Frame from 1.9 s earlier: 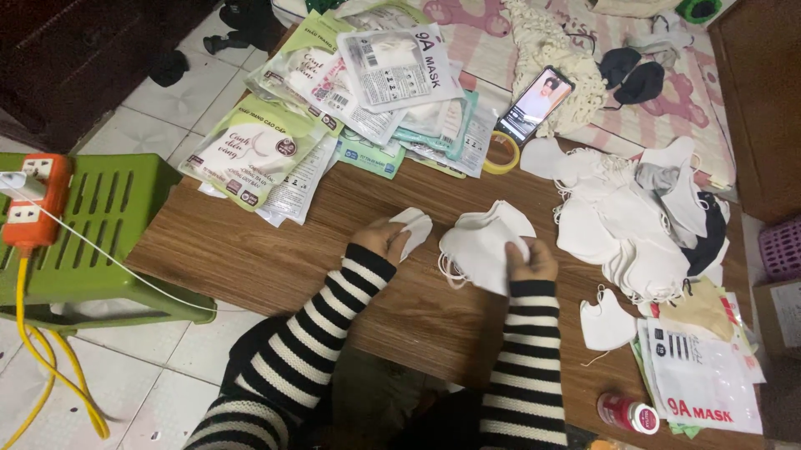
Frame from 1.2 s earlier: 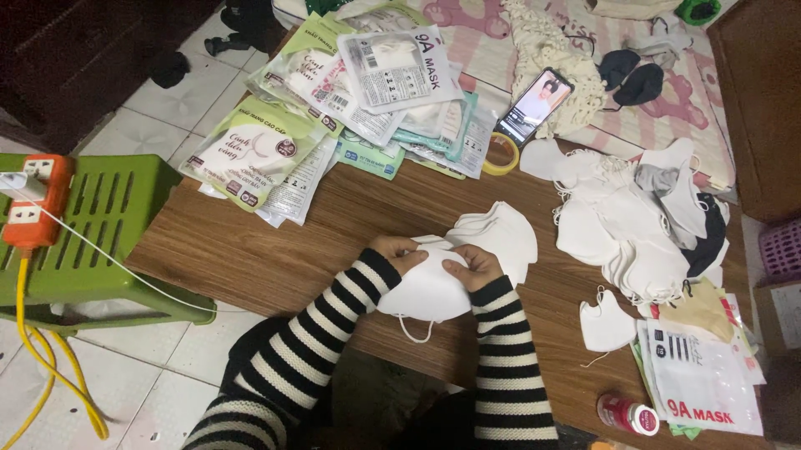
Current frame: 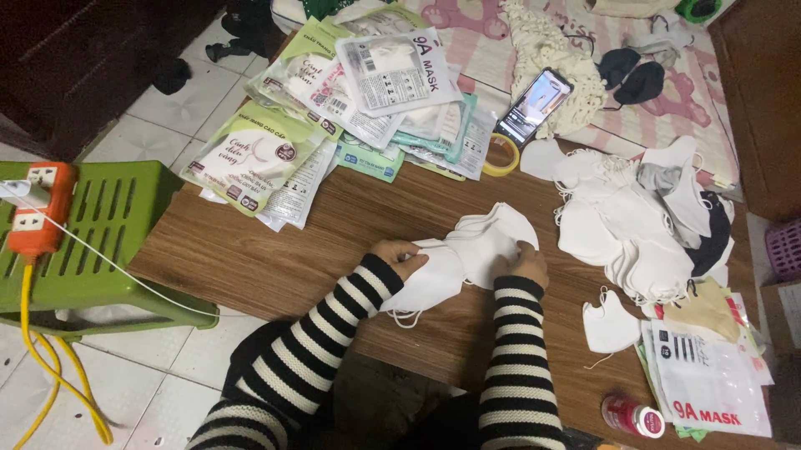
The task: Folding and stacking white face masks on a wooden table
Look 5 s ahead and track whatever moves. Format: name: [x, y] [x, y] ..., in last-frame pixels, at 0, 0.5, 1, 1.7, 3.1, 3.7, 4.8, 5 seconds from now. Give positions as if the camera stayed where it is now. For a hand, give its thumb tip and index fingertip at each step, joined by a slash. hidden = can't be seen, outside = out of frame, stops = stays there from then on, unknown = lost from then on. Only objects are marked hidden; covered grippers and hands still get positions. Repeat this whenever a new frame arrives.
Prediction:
stack of white face masks: [428, 278] [421, 267] [430, 278] [430, 270] [431, 269] [419, 253] [434, 263] [435, 268]
white face mask: [501, 245] [501, 241] [434, 281] hidden hidden hidden hidden hidden
white face mask: hidden hidden hidden [501, 242] [502, 242] [498, 243] [439, 258] [438, 264]
left hand: [424, 258]/[424, 254] [416, 247]/[414, 245] [422, 253]/[423, 250] [417, 249]/[419, 247] [416, 249]/[418, 247] [409, 236]/[408, 230] [431, 243]/[431, 225] [427, 260]/[436, 254]
right hand: [499, 257]/[519, 245] [535, 235]/[542, 236] [459, 255]/[464, 249] [492, 260]/[518, 245] [497, 263]/[509, 262] [526, 243]/[533, 231] [464, 245]/[471, 248] [460, 247]/[467, 251]

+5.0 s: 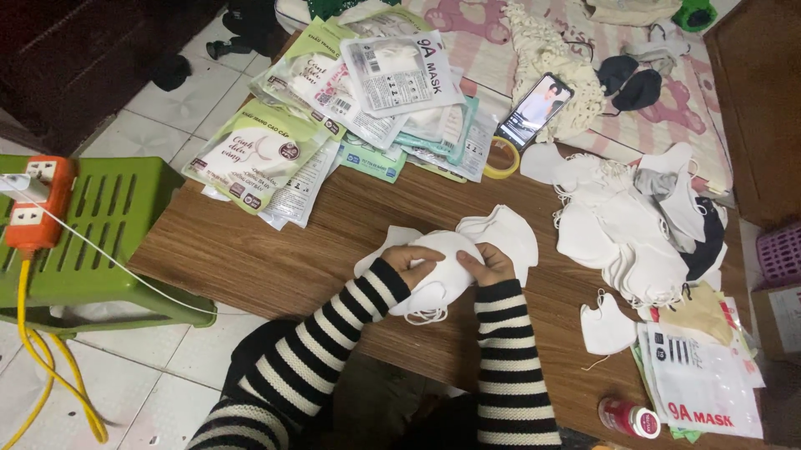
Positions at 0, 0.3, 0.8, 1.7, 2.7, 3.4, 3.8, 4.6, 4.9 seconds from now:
stack of white face masks: [438, 269] [423, 247] [424, 250] [426, 252] [435, 269] [436, 267] [437, 266] [429, 260] [437, 268]
white face mask: hidden [495, 245] [495, 245] [495, 247] [440, 276] hidden hidden hidden hidden
white face mask: hidden hidden hidden hidden hidden [501, 243] [503, 245] [462, 273] [443, 275]
left hand: [430, 261]/[439, 255] [414, 247]/[426, 239] [415, 248]/[426, 241] [418, 250]/[427, 244] [430, 254]/[432, 256] [429, 253]/[429, 255] [427, 252]/[427, 254] [426, 246]/[423, 245] [425, 244]/[424, 244]
right hand: [462, 249]/[469, 253] [495, 252]/[505, 250] [497, 264]/[530, 250] [498, 262]/[517, 257] [467, 256]/[471, 251] [493, 263]/[522, 249] [519, 251]/[525, 250] [479, 259]/[478, 254] [473, 259]/[474, 255]

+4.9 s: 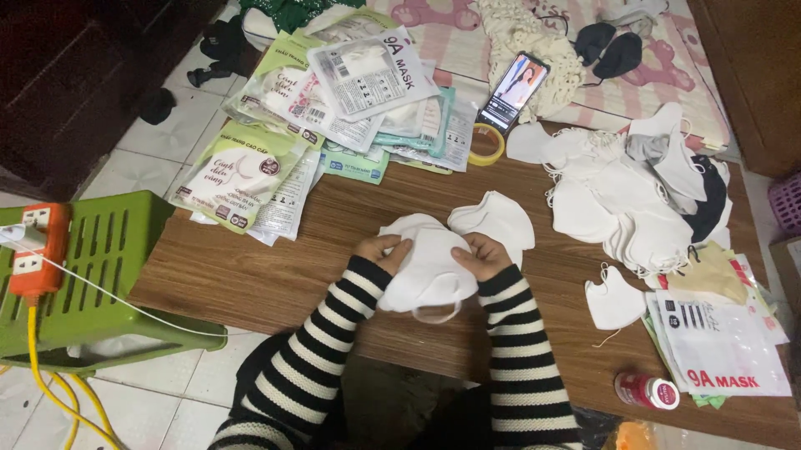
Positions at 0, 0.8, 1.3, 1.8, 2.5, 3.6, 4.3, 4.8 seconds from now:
white face mask: hidden [493, 225] [491, 228] [486, 247] [485, 249] [433, 258] [423, 257] hidden
right hand: [455, 249]/[457, 245] [465, 249]/[468, 242] [460, 256]/[471, 239] [475, 254]/[480, 251] [487, 252]/[523, 233] [461, 236]/[465, 233] [454, 243]/[459, 230] [484, 272]/[499, 252]

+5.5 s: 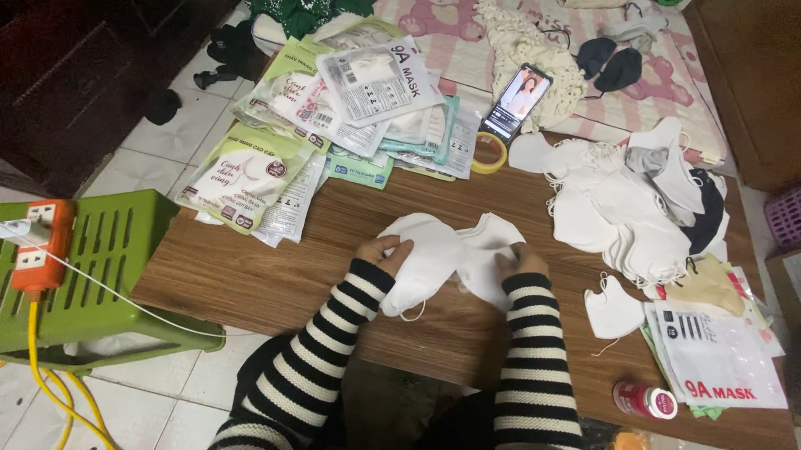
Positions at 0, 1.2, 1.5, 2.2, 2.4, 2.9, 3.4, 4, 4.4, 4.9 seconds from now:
stack of white face masks: [422, 262] [408, 247] [423, 264] [432, 293] [425, 277] stops
white face mask: [488, 265] [473, 289] [450, 290] [435, 300] hidden hidden hidden hidden hidden hidden
white face mask: hidden hidden hidden hidden [491, 244] [491, 244] [489, 247] [492, 245] [504, 225] [438, 265]
left hand: [401, 241]/[404, 243] [401, 238]/[395, 236] [414, 255]/[412, 253] [427, 270]/[427, 269] [422, 263]/[421, 262] [422, 262]/[421, 260] [422, 262]/[422, 261] [422, 261]/[420, 260] [416, 256]/[410, 255] [411, 245]/[412, 245]
right hand: [498, 260]/[507, 253] [486, 263]/[491, 258] [460, 272]/[466, 265] [439, 272]/[445, 266] [470, 252]/[474, 247] [489, 259]/[521, 239] [488, 260]/[524, 239] [517, 241]/[528, 243] [533, 228]/[537, 231] [466, 249]/[469, 247]

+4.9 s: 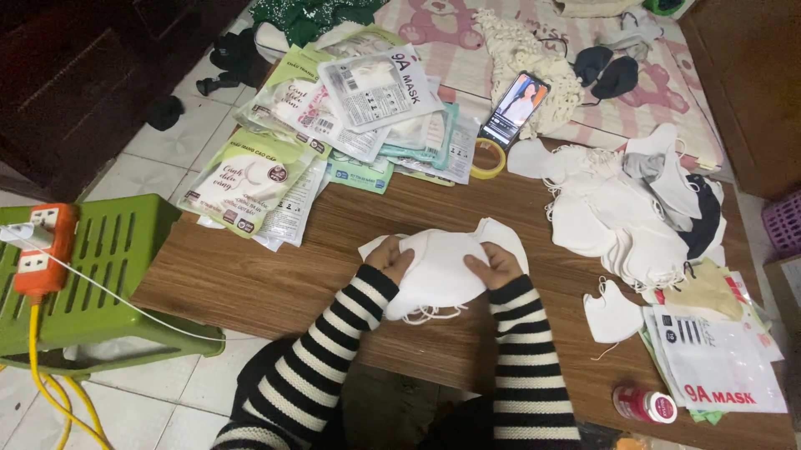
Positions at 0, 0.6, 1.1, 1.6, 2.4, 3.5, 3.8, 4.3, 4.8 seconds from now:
stack of white face masks: [425, 275] [430, 272] [429, 275] [422, 265] [422, 266] [419, 263] [412, 258] [430, 280] [426, 273]
white face mask: hidden hidden [494, 250] [494, 250] [481, 263] [481, 250] [469, 254] [432, 282] hidden
left hand: [411, 249]/[412, 249] [413, 254]/[413, 241] [415, 261]/[427, 254] [414, 256]/[422, 249] [414, 256]/[421, 252] [412, 252]/[416, 248] [411, 249]/[410, 244] [424, 258]/[422, 262] [416, 258]/[419, 264]
right hand: [465, 253]/[469, 251] [448, 257]/[466, 232] [459, 247]/[458, 249] [465, 268]/[479, 259] [479, 269]/[513, 247] [508, 243]/[512, 240] [503, 242]/[505, 237] [452, 259]/[453, 251] [478, 263]/[499, 245]

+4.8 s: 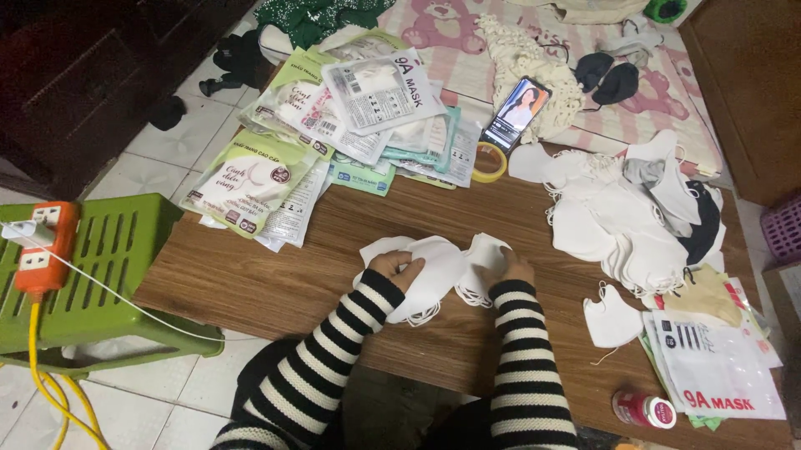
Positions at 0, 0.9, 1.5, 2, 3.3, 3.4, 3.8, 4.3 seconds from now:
white face mask: [486, 264] [484, 264] [496, 239] [440, 271] [432, 278] hidden hidden hidden
right hand: [480, 267]/[500, 249] [481, 275]/[514, 257] [495, 252]/[518, 242] [450, 285]/[456, 248] [460, 247]/[461, 249] [466, 246]/[466, 247] [482, 271]/[506, 254] [485, 273]/[515, 259]

